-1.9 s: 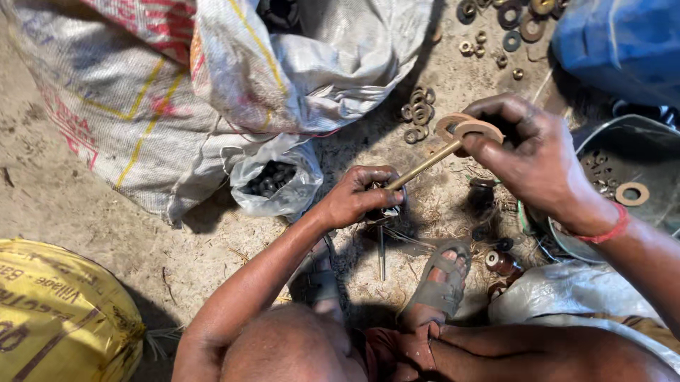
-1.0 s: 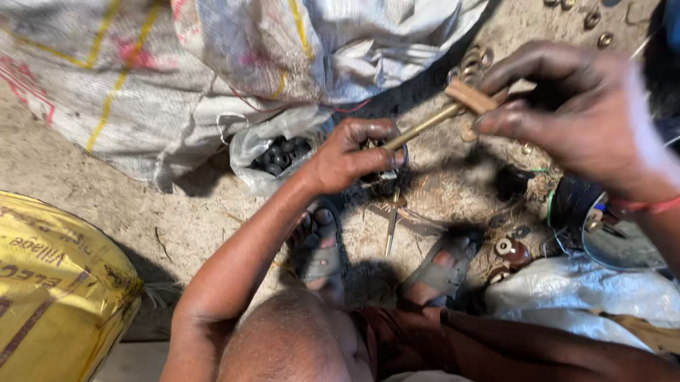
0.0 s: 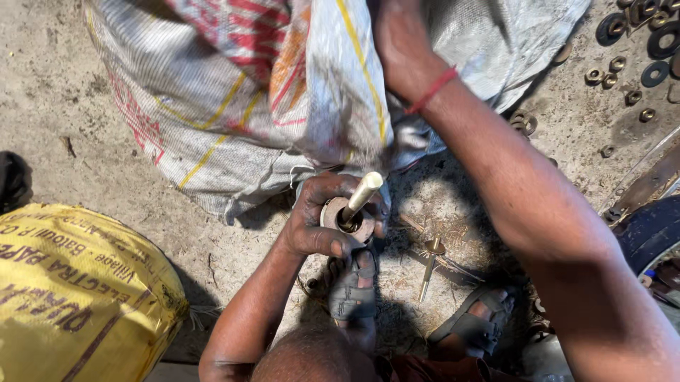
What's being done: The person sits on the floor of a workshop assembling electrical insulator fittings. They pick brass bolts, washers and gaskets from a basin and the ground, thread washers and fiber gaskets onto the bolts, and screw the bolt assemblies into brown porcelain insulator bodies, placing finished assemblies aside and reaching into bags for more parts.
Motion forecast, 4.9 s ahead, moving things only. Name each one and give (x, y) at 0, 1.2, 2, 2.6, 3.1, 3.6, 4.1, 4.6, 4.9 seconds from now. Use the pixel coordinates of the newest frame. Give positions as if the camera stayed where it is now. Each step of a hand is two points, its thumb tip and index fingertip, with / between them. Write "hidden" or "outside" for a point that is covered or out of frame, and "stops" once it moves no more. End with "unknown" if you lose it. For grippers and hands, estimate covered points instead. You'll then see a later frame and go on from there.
long brass bolt: (358, 198) (351, 189) (359, 192) (509, 225) (543, 292) (498, 266) (475, 225) (493, 258) (502, 273)
pair of large fiber gaskets: (346, 221) (341, 217) (347, 221) (454, 235) (472, 291) (440, 261) (420, 228) (437, 253) (449, 259)
brown porcelain insulator: hidden hidden hidden (651, 237) (495, 283) (458, 262) (440, 230) (457, 256) (469, 263)
small fiber washer: (515, 192) (515, 192) (515, 192) (515, 192) (515, 192) (515, 192) (509, 193) (522, 260) (483, 264)
left hand: (338, 250)/(372, 201) (331, 244)/(360, 210) (340, 244)/(369, 214) (479, 256)/(468, 243) (509, 283)/(510, 262) (460, 305)/(479, 237) (448, 247)/(454, 214) (469, 281)/(474, 239) (476, 293)/(479, 246)
right hand: (353, 45)/(352, 7) (388, 68)/(380, 60) outside (657, 270)/(662, 212) (524, 288)/(515, 264) (476, 275)/(472, 247) (506, 199)/(513, 180) (520, 271)/(522, 246) (483, 275)/(482, 255)

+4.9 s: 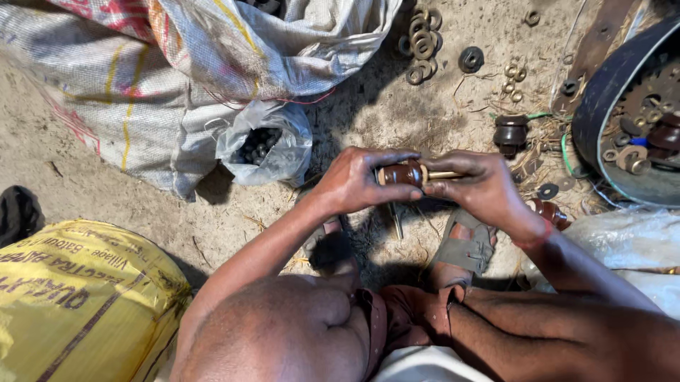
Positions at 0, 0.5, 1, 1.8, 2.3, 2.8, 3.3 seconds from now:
long brass bolt: (437, 175) (402, 129) (409, 135) (463, 151) (460, 151) (455, 151) (467, 177)
pair of large fiber gaskets: (381, 176) hidden hidden hidden hidden (382, 171) (397, 184)
brown porcelain insulator: (403, 174) (367, 149) (374, 155) (427, 163) (419, 164) (409, 166) (421, 184)
small fiber washer: (423, 174) (383, 138) (390, 144) hidden hidden (424, 164) (451, 184)
metal washer: hidden (422, 54) (430, 119) (452, 156) (446, 156) (439, 157) (449, 181)
black rubber bushing: hidden hidden hidden hidden hidden (497, 126) (499, 169)
left hand: (411, 200)/(413, 157) (376, 163)/(378, 132) (383, 167)/(387, 136) (431, 192)/(434, 149) (414, 194)/(426, 172) (410, 194)/(416, 157) (432, 210)/(422, 172)
right hand: (430, 187)/(427, 168) (422, 52)/(430, 38) (437, 107)/(430, 101) (415, 132)/(388, 117) (284, 142)/(276, 136) (498, 138)/(493, 111) (510, 185)/(509, 158)

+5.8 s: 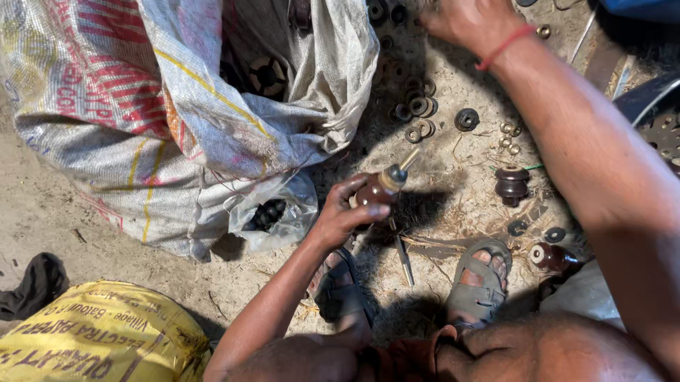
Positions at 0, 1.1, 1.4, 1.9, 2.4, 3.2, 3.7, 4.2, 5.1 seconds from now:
long brass bolt: (407, 161) (448, 185) (454, 189) (457, 205) (459, 231) (471, 221) (470, 222) (478, 220) (485, 222)
pair of large fiber gaskets: (355, 199) (383, 210) (384, 214) (384, 217) (395, 231) (413, 256) (411, 240) (410, 224) (415, 221)
brown porcelain insulator: (375, 192) (405, 206) (403, 210) (404, 216) (412, 233) (428, 244) (429, 230) (430, 226) (435, 225)
small fiber washer: (388, 183) (421, 199) (422, 203) (426, 213) (432, 232) (445, 233) (445, 228) (449, 224) (455, 225)
metal washer: (391, 178) (426, 196) (426, 202) (430, 212) hidden hidden hidden hidden hidden
black rubber bushing: (396, 174) (431, 194) (432, 199) (436, 211) (441, 232) (453, 230) (455, 226) (459, 223) (465, 225)
metal cap washer: hidden (438, 191) (440, 196) (443, 209) (449, 232) (460, 227) (463, 224) (467, 223) (473, 224)
small brass nut: hidden (508, 125) (475, 182) (478, 212) (471, 231) (496, 225) (487, 227) (494, 223) (494, 222)
left hand: (382, 214)/(386, 187) (413, 229)/(407, 198) (414, 233)/(405, 198) (409, 241)/(407, 208) (417, 256)/(417, 229) (432, 252)/(434, 245) (435, 250)/(433, 234) (436, 251)/(422, 211) (440, 252)/(430, 212)

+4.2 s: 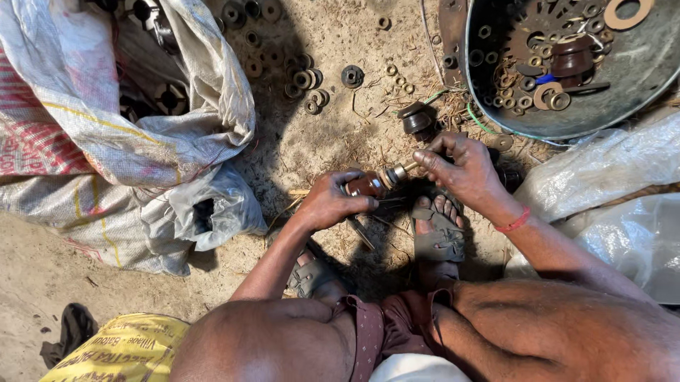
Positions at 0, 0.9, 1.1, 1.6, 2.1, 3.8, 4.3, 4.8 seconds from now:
long brass bolt: (409, 166) (411, 165) (413, 172) (400, 174) (386, 180) hidden hidden hidden
brown porcelain insulator: (365, 186) (367, 183) (366, 186) (359, 192) (348, 194) hidden hidden hidden
small fiber washer: (384, 178) (386, 177) (387, 182) (378, 185) (363, 190) hidden hidden hidden
black rubber bushing: (392, 175) (394, 174) (396, 178) (385, 182) (370, 187) hidden hidden hidden
metal cap washer: (399, 172) (402, 170) (403, 175) (392, 179) (377, 184) hidden hidden hidden
small brass nut: (419, 162) (420, 162) (418, 171) (408, 171) (403, 178) hidden hidden hidden
left hand: (372, 206)/(360, 175) (371, 205)/(366, 174) (370, 207)/(369, 182) (365, 210)/(367, 187) (353, 213)/(356, 193) unknown
right hand: (421, 157)/(425, 163) (430, 151)/(423, 144) (428, 155)/(419, 148) (413, 173)/(411, 159) (401, 178)/(407, 170) unknown

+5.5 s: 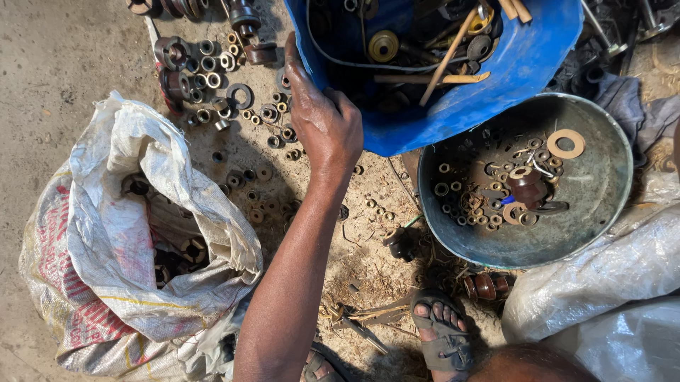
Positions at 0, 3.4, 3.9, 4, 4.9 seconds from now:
blue plastic container: (433, 62) (422, 98) (410, 113) stops
white plastic sack of brass parts: (590, 265) (590, 265) (590, 265) (590, 265) (625, 290)
left hand: (328, 102)/(290, 45) (310, 77)/(276, 49) (436, 220)/(432, 184) (509, 289)/(517, 258) (543, 291)/(550, 255)

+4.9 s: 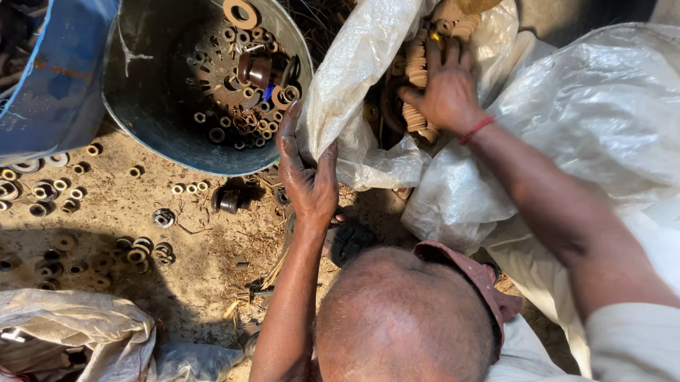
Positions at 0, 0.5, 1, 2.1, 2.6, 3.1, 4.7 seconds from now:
white plastic sack of brass parts: (388, 90) (391, 93) (382, 93) (369, 101) (371, 99) (363, 100) (332, 87)
glossy white plastic sack: (563, 138) (563, 138) (568, 138) (519, 168) (519, 168) (519, 168) (460, 156)
left hand: (329, 142)/(293, 110) (335, 149)/(300, 113) (329, 151)/(295, 114) (299, 121)/(286, 92) (296, 123)/(284, 96) (289, 117)/(273, 88) (380, 194)/(386, 161)
right hand: (396, 93)/(428, 46) (382, 196)/(373, 167) (434, 129)/(447, 101) unknown

